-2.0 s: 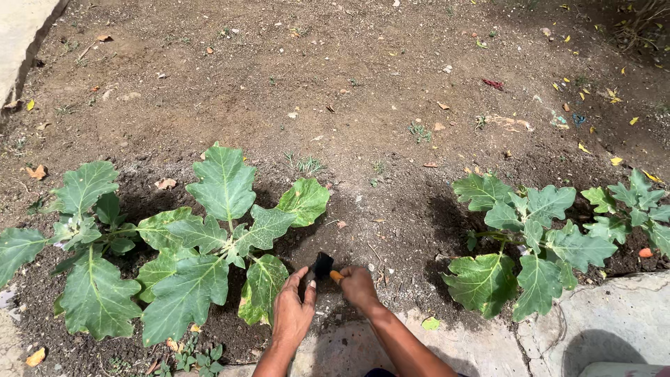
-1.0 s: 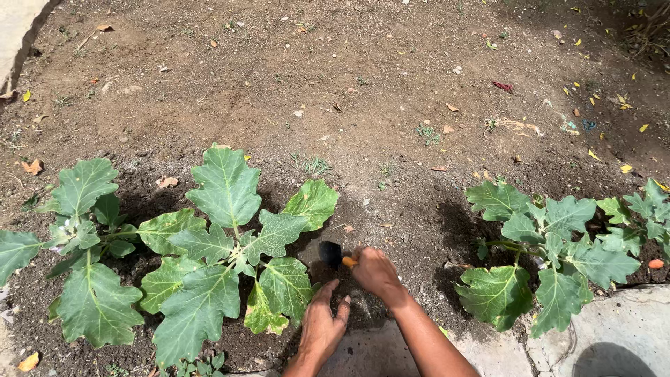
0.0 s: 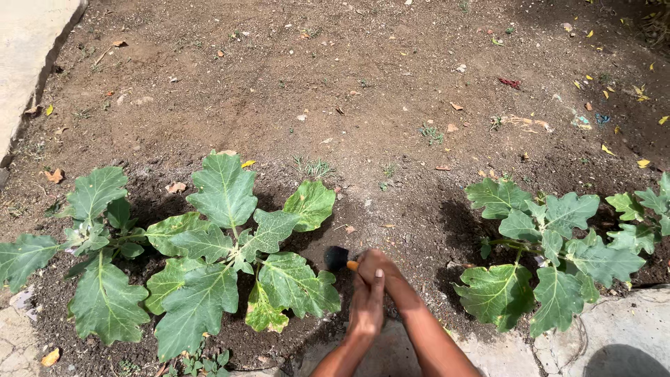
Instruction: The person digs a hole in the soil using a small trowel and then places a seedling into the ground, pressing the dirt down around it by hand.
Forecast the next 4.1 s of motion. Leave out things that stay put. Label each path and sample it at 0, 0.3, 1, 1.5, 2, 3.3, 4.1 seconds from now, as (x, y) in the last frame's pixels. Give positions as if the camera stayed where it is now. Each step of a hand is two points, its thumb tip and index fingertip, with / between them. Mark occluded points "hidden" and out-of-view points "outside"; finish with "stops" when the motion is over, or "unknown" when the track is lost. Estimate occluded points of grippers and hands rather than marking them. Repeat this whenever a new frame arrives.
small trowel with black blade and orange handle: (344, 262) (335, 259) (337, 248) (331, 252) (329, 243) (332, 230) (330, 231)
left hand: (376, 269)/(361, 263) (375, 266)/(359, 253) (371, 269)/(357, 263) (349, 267)/(347, 267) (356, 258)/(335, 253) (329, 258)/(325, 243) (343, 264)/(331, 246)
right hand: (363, 264)/(359, 265) (357, 257)/(356, 260) (352, 255)/(353, 256) (344, 263)/(340, 256) (337, 252)/(339, 254) (342, 237)/(336, 229) (336, 238)/(337, 232)

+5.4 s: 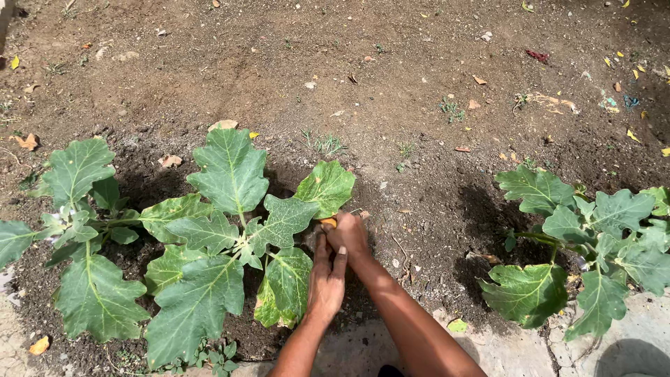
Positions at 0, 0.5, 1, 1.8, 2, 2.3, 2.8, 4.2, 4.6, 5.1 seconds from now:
small trowel with black blade and orange handle: (328, 221) (337, 219) (347, 216) (348, 225) (345, 237) (336, 245) (351, 221) (345, 219) (338, 220) (330, 227)
left hand: (342, 250)/(320, 232) (340, 243)/(326, 234) (356, 253)/(344, 242) (368, 256)/(358, 243) (365, 256)/(355, 245) (366, 266)/(357, 258) (369, 256)/(350, 247) (366, 253)/(352, 239) (359, 255)/(345, 241) (344, 257)/(337, 251)
right hand: (326, 225)/(332, 227) (339, 222)/(341, 221) (354, 227)/(353, 217) (360, 239)/(362, 231) (356, 252)/(362, 246) (356, 253)/(349, 253) (361, 239)/(362, 235) (355, 228)/(353, 222) (345, 234)/(344, 224) (338, 239)/(332, 232)

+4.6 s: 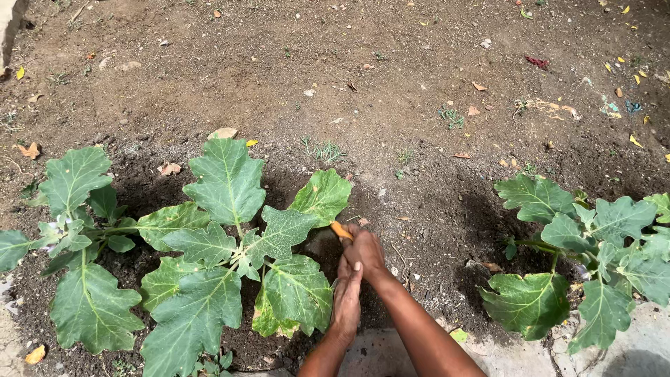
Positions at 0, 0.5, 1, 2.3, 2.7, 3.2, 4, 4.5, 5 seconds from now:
small trowel with black blade and orange handle: (337, 227) (329, 234) (338, 225) (326, 195) (282, 175) (244, 123) (292, 168) (311, 192) (301, 212)
eggplant plant with broad green leaves: (241, 252) (241, 252) (241, 252) (255, 254) (268, 259) (277, 258) (294, 283) (330, 283) (325, 295)
left hand: (357, 263)/(344, 248) (343, 264)/(337, 258) (351, 269)/(336, 255) (218, 207)/(259, 198) (239, 208)/(284, 215) (230, 209)/(294, 210) (317, 246)/(324, 224) (347, 266)/(327, 216) (345, 268)/(316, 213)
right hand: (344, 241)/(343, 231) (337, 246)/(332, 238) (344, 229)/(345, 232) (331, 206)/(325, 187) (313, 198)/(306, 176) (284, 148)/(276, 127) (313, 174)/(308, 162) (330, 194)/(327, 187) (319, 215)/(318, 217)

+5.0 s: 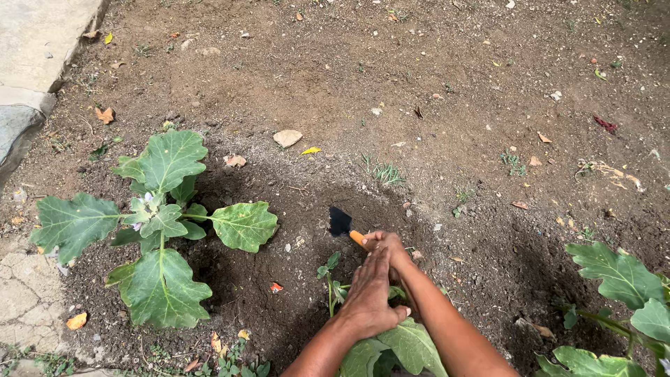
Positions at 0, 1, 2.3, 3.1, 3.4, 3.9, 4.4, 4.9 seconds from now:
small trowel with black blade and orange handle: (349, 230) (370, 223) (360, 234) (352, 234) (354, 232) (339, 244) (343, 241) (327, 255)
eggplant plant with broad green leaves: (385, 337) (391, 337) (395, 339) (382, 351) (383, 348) (384, 348) (379, 344) (382, 350)
left hand: (406, 310)/(381, 244) (406, 314)/(375, 242) (400, 317)/(366, 252) (391, 316)/(353, 259) (392, 316)/(354, 257) (388, 314)/(352, 260) (387, 310)/(344, 253) (387, 315)/(342, 255)
right hand: (366, 239)/(364, 239) (389, 226)/(389, 227) (380, 241)/(371, 233) (375, 258)/(364, 238) (381, 236)/(370, 234) (355, 264)/(353, 254) (371, 242)/(362, 240) (347, 256)/(340, 251)

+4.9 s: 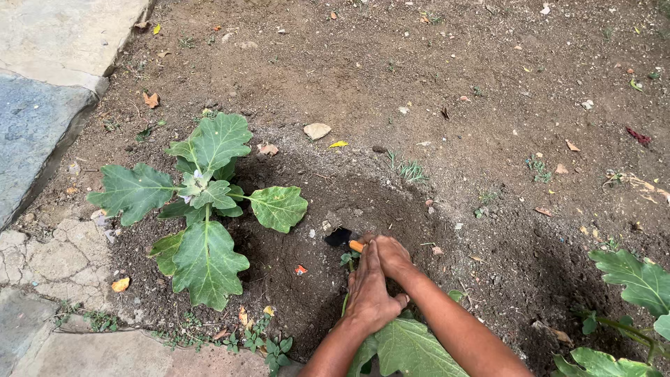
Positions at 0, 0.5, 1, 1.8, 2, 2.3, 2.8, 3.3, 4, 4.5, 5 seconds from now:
small trowel with black blade and orange handle: (348, 242) (347, 219) (337, 246) (344, 238) (342, 244) (345, 235) (346, 239) (365, 237) (368, 229) (371, 221) (359, 228)
left hand: (406, 299)/(365, 240) (405, 294)/(350, 240) (399, 288)/(343, 242) (406, 294)/(347, 247) (405, 299)/(351, 247) (406, 295)/(348, 244) (404, 296)/(349, 244) (405, 300)/(352, 245) (402, 297)/(357, 245) stops
right hand: (367, 244)/(360, 239) (369, 231)/(359, 222) (351, 246)/(351, 244) (358, 245)/(358, 238) (356, 253)/(355, 245) (359, 241)/(360, 237) (361, 247)/(357, 245) (384, 242)/(377, 237) (380, 238)/(380, 234) (385, 232)/(384, 221) (373, 237)/(371, 227)

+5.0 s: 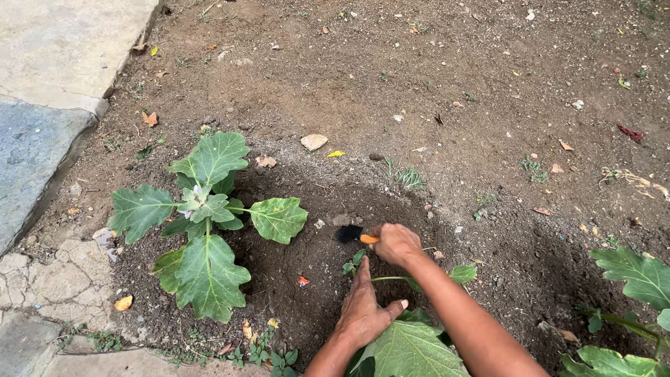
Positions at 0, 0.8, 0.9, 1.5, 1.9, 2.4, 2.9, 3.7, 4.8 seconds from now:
small trowel with black blade and orange handle: (358, 237) (374, 221) (376, 228) (374, 227) (368, 233) (368, 237) (373, 244) (377, 243) (379, 245)
eggplant plant with broad green leaves: (400, 333) (401, 331) (399, 332) (397, 332) (398, 333) (397, 332) (394, 331) (388, 311) (307, 272)
left hand: (404, 305)/(357, 257) (403, 308)/(361, 259) (403, 309)/(360, 259) (399, 310)/(360, 259) (401, 311)/(362, 259) (396, 312)/(362, 262) (388, 307)/(356, 269) (381, 261)/(357, 222) (395, 268)/(362, 260)
right hand: (372, 245)/(370, 235) (389, 234)/(388, 226) (390, 238)/(390, 228) (387, 238)/(387, 230) (381, 241)/(380, 235) (381, 248)/(381, 243) (387, 255)/(386, 251) (390, 255)/(387, 250) (390, 259)/(385, 256)

